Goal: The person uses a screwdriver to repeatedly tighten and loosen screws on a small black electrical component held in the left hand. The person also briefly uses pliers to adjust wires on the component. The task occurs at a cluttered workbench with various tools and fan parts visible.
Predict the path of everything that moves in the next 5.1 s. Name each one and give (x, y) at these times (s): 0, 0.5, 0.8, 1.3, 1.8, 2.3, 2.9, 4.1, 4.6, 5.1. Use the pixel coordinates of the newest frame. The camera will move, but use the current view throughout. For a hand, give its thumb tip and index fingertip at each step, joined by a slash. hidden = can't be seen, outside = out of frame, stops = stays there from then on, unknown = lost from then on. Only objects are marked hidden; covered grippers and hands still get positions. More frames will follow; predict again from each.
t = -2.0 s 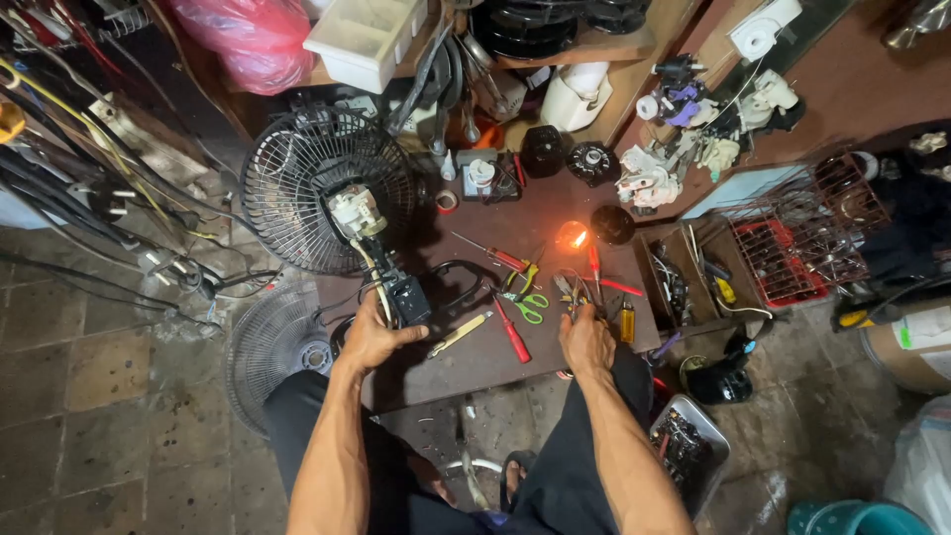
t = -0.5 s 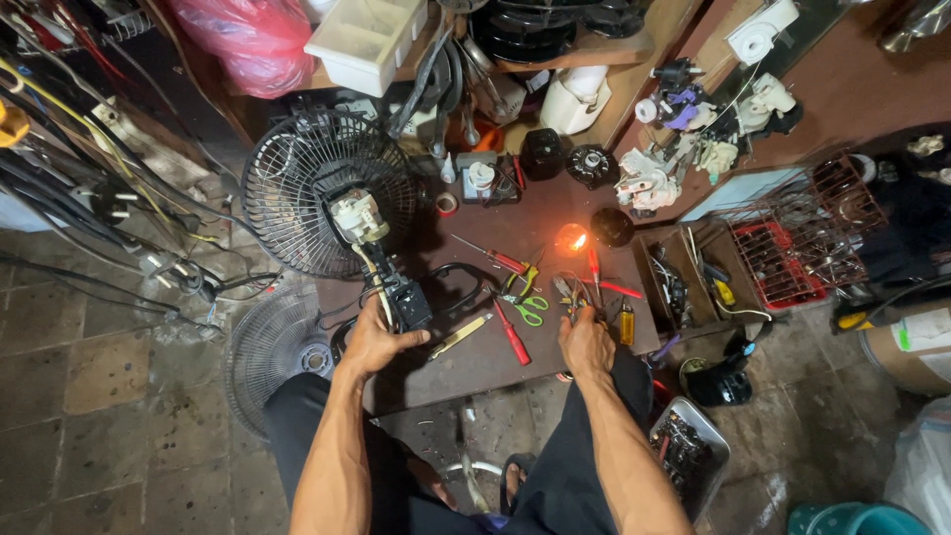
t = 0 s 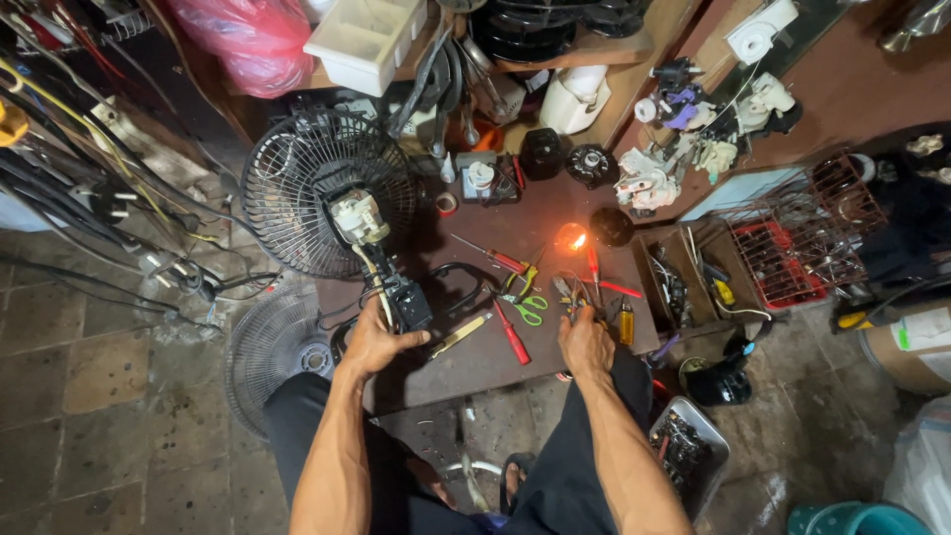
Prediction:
long thin screwdriver-like tool: (597, 299) (598, 299) (598, 301) (597, 299) (597, 300) (598, 301) (591, 291) (441, 325) stops
right hand: (566, 320)/(581, 319) (566, 320)/(580, 320) (566, 319)/(580, 320) (565, 319)/(580, 320) (565, 321)/(579, 320) (566, 320)/(580, 320) (590, 311)/(597, 309) (451, 341)/(454, 333) stops

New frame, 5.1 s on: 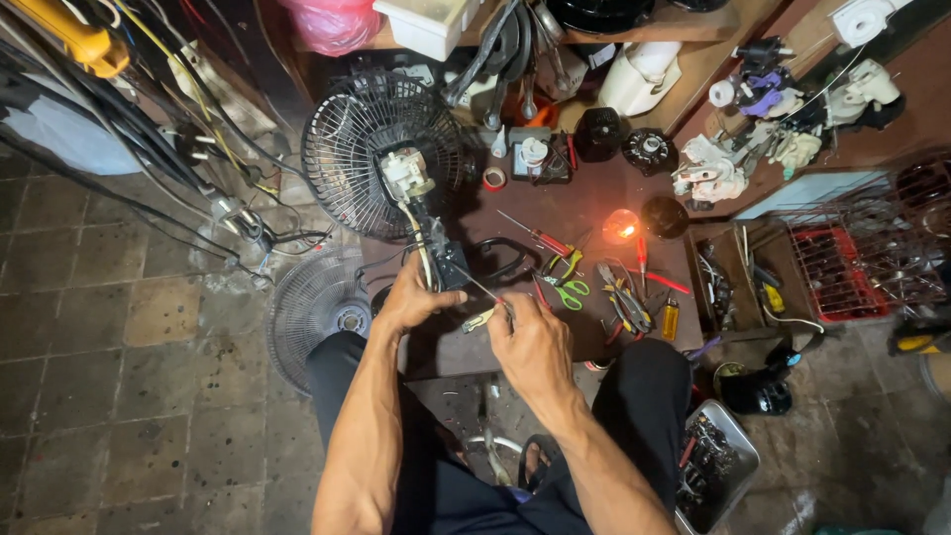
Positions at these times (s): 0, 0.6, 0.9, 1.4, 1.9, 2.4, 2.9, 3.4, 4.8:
black fan with exposed motor and switch box: (406, 180) (400, 172) (401, 171) (401, 172) (401, 172) (402, 174) (411, 183) (419, 190) (424, 198)
long thin screwdriver-like tool: (489, 293) (484, 274) (483, 268) (483, 269) (483, 269) (476, 269) (484, 296) (493, 319) (497, 329)
right hand: (497, 307)/(499, 300) (494, 287)/(495, 279) (491, 277)/(492, 270) (493, 279)/(493, 271) (492, 278)/(493, 273) (483, 282)/(488, 277) (492, 312)/(499, 306) (504, 339)/(505, 327) (505, 351)/(507, 339)

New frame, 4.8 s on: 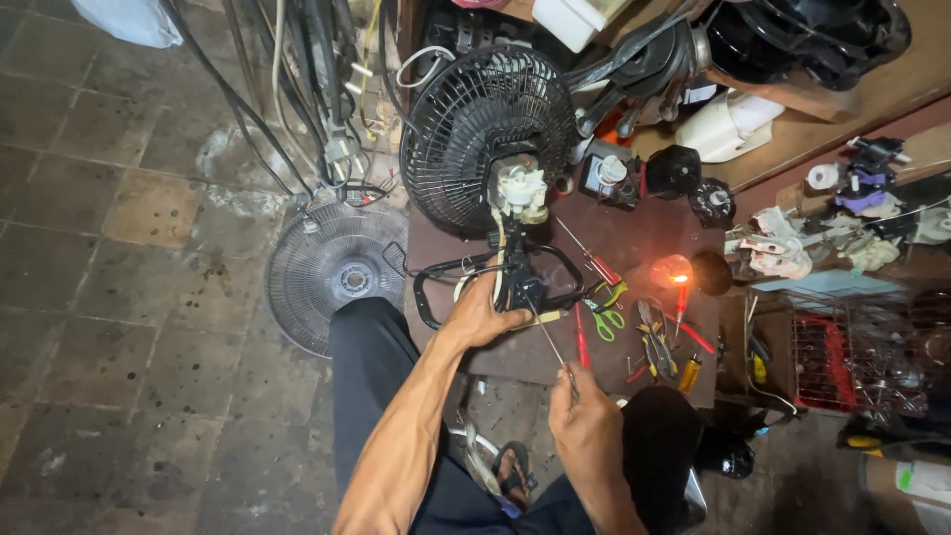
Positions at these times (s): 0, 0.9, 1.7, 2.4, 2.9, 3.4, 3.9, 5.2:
black fan with exposed motor and switch box: (513, 193) (514, 191) (514, 189) (512, 189) (514, 191) (509, 180) (503, 161) (506, 149)
long thin screwdriver-like tool: (557, 354) (553, 351) (551, 349) (547, 353) (556, 352) (565, 338) (589, 321) (593, 255)
left hand: (528, 315)/(516, 269) (528, 316)/(516, 269) (529, 315)/(516, 276) (527, 314)/(517, 276) (528, 314)/(516, 282) (528, 308)/(515, 273) (529, 287)/(510, 243) (527, 271)/(513, 241)
right hand: (563, 379)/(563, 366) (556, 373)/(559, 361) (563, 366)/(543, 374) (557, 366)/(536, 375) (560, 373)/(560, 368) (571, 359)/(576, 340) (604, 353)/(607, 336) (596, 265)/(596, 254)

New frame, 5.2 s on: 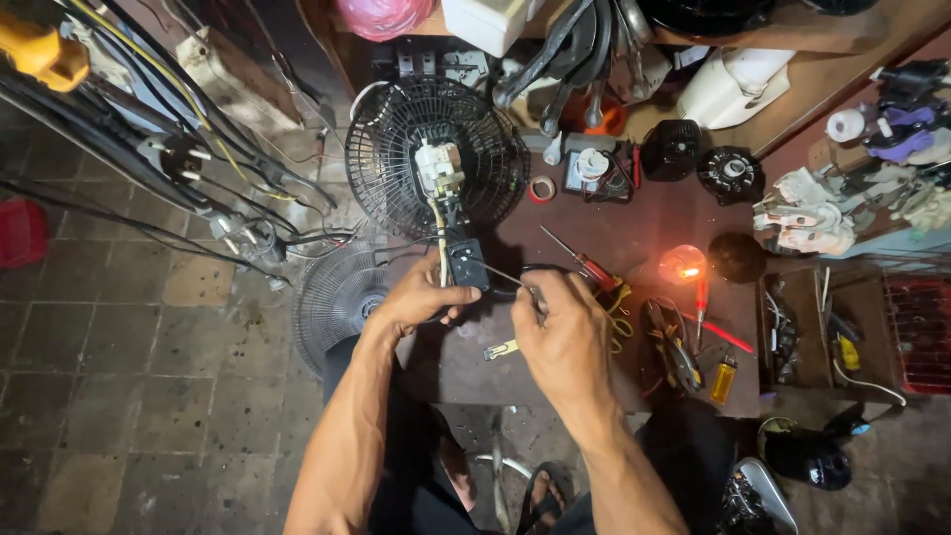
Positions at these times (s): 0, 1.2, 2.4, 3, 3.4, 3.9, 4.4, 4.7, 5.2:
long thin screwdriver-like tool: (519, 282) (468, 260) (448, 264) (462, 255) (472, 249) (480, 250) (489, 262) stops
right hand: (523, 293)/(523, 280) (472, 285)/(477, 254) (443, 268)/(484, 260) (445, 254)/(488, 247) (459, 261)/(453, 228) (474, 262)/(494, 251) (498, 274)/(508, 261) stops

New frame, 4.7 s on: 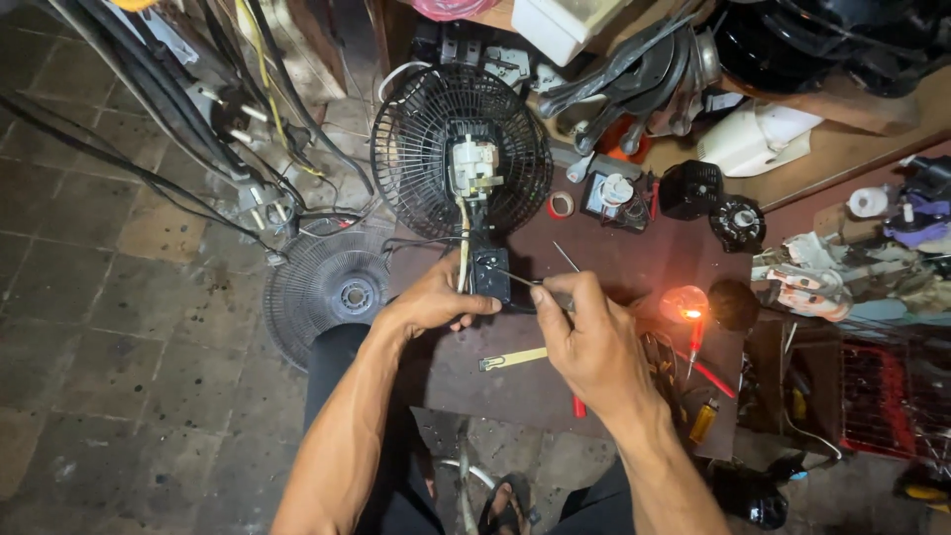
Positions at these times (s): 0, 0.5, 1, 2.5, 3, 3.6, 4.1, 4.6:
long thin screwdriver-like tool: (530, 284) (533, 281) (534, 282) (514, 295) (510, 302) (510, 300) (507, 301) (498, 294)
right hand: (539, 297)/(548, 287) (539, 293)/(547, 284) (539, 293)/(549, 284) (517, 316)/(555, 324) (523, 320)/(554, 333) (514, 316)/(554, 324) (507, 315)/(545, 316) (505, 313)/(535, 298)

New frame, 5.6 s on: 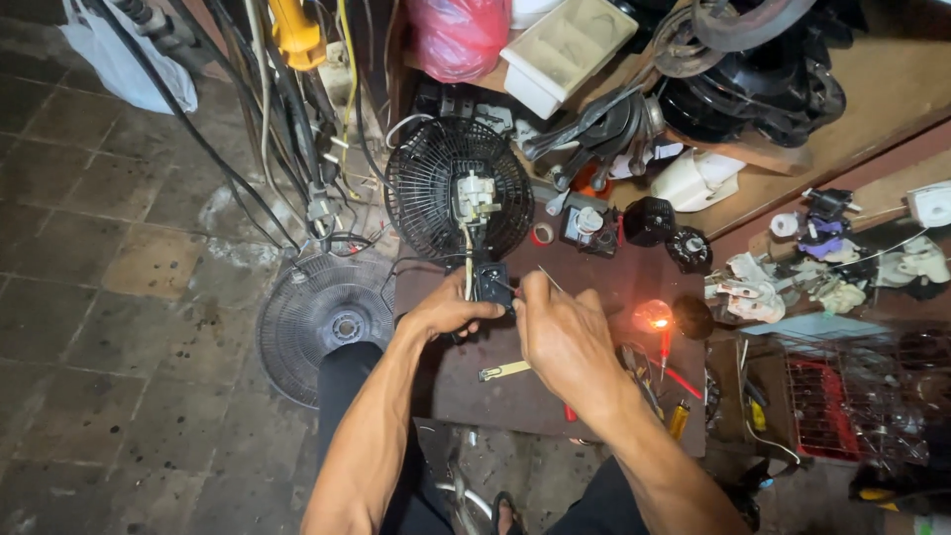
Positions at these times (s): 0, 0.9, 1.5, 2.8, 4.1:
long thin screwdriver-like tool: (513, 291) (622, 329) (667, 386) (659, 384) (655, 378)
right hand: (514, 308)/(528, 298) (636, 338)/(637, 326) (667, 397)/(675, 394) (649, 403)/(657, 398) (645, 403)/(657, 401)

